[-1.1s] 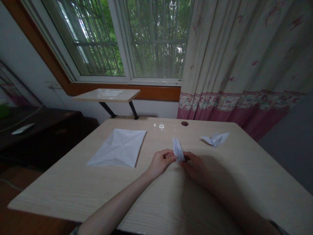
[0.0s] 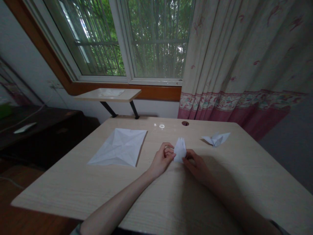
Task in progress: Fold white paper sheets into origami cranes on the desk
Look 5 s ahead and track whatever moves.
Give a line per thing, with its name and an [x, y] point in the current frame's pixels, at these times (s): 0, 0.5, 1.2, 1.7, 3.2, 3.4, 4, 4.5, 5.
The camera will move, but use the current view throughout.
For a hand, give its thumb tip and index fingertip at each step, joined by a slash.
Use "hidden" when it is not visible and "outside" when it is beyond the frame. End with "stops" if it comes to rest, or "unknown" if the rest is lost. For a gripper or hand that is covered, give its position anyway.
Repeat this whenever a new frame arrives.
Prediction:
white origami crane: [179, 151] [178, 154] [177, 157] [179, 158] [179, 161] [179, 159] [179, 151] stops
left hand: [177, 154]/[172, 148] [176, 154]/[176, 153] [177, 154]/[179, 156] [177, 154]/[179, 157] [173, 152]/[173, 160] [172, 149]/[171, 159] [165, 144]/[166, 147] [165, 144]/[165, 148] [171, 146]/[170, 149]
right hand: [185, 159]/[181, 156] [184, 162]/[178, 153] [181, 165]/[177, 156] [184, 159]/[180, 158] [184, 159]/[183, 162] [185, 157]/[184, 161] [190, 150]/[190, 155] [193, 148]/[194, 155] [193, 148]/[194, 148]

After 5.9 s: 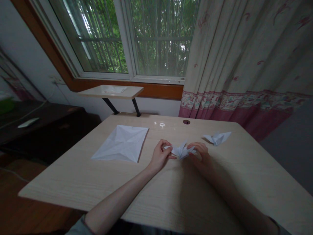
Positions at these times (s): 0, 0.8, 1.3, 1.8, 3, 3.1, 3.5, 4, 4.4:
left hand: [174, 147]/[170, 146] [169, 149]/[172, 147] [179, 154]/[177, 153] [177, 154]/[177, 154] [179, 155]/[180, 149] [182, 159]/[181, 150] [180, 155]/[182, 151] [177, 153]/[180, 151] [177, 154]/[179, 152]
right hand: [190, 152]/[188, 150] [190, 154]/[188, 154] [191, 156]/[184, 153] [191, 158]/[185, 149] [188, 152]/[187, 150] [188, 152]/[187, 150] [186, 154]/[186, 149] [191, 152]/[189, 151] [190, 152]/[188, 151]

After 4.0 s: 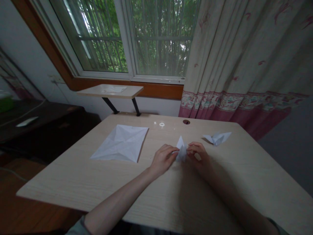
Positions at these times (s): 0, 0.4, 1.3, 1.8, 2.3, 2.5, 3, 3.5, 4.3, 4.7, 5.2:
white origami crane: [181, 151] [182, 150] [187, 154] [187, 155] [189, 156] [189, 156] [188, 152] [187, 153] [214, 149] [217, 149] [218, 150]
left hand: [177, 153]/[180, 151] [177, 154]/[179, 152] [181, 161]/[186, 157] [179, 159]/[187, 158] [182, 165]/[187, 165] [181, 164]/[187, 166] [183, 161]/[182, 160] [181, 155]/[176, 147] [204, 149]/[199, 149] [208, 147]/[204, 147] [206, 144]/[201, 144]
right hand: [190, 152]/[188, 151] [189, 153]/[188, 151] [190, 151]/[188, 154] [189, 152]/[188, 156] [192, 148]/[193, 154] [193, 147]/[193, 153] [195, 147]/[197, 153] [198, 151]/[193, 152] [230, 144]/[222, 147] [232, 147]/[230, 149] [233, 146]/[231, 147]

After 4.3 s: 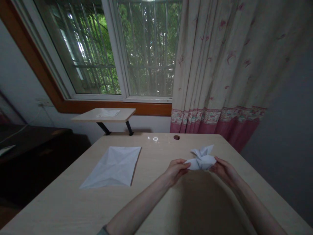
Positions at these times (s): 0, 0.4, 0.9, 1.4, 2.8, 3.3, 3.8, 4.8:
creased white paper sheet: [114, 168] [114, 168] [114, 168] [114, 168] [118, 167] [124, 167] [147, 168] [164, 170]
left hand: [192, 164]/[189, 165] [197, 161]/[194, 162] [195, 158]/[192, 159] [183, 150]/[183, 152] [113, 163]/[105, 158] [113, 162]/[112, 159] [135, 162]/[133, 154] [148, 167]/[147, 154]
right hand: [214, 157]/[208, 160] [217, 159]/[217, 161] [218, 158]/[218, 159] [221, 155]/[219, 151] [136, 160]/[135, 163] [139, 161]/[139, 163] [162, 162]/[163, 164] [183, 166]/[182, 155]

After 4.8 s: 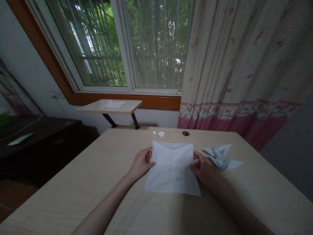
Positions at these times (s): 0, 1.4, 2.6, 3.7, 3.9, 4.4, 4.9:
creased white paper sheet: [172, 168] [172, 175] [174, 181] [178, 171] stops
left hand: [154, 163]/[153, 149] [142, 149]/[157, 160] [169, 178]/[174, 169] [178, 176]/[178, 163] [178, 176]/[178, 163] [178, 175]/[176, 162] [175, 173]/[176, 162]

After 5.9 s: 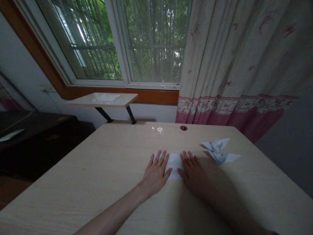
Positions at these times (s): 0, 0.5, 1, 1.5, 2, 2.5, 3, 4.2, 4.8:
creased white paper sheet: [175, 166] [175, 166] [175, 165] [175, 163] [177, 167] [178, 173] [178, 168] [176, 165] [174, 166]
left hand: [172, 169]/[170, 155] [173, 173]/[172, 158] [174, 180]/[176, 169] [170, 171]/[173, 169] [168, 167]/[173, 162] [164, 163]/[168, 162] [164, 162]/[170, 154] [174, 174]/[173, 160] [173, 175]/[173, 162]
right hand: [180, 169]/[180, 156] [180, 168]/[181, 156] [183, 167]/[180, 157] [185, 166]/[179, 159] [189, 166]/[183, 164] [191, 164]/[187, 165] [191, 160]/[187, 152] [185, 163]/[184, 157] [187, 160]/[191, 150]

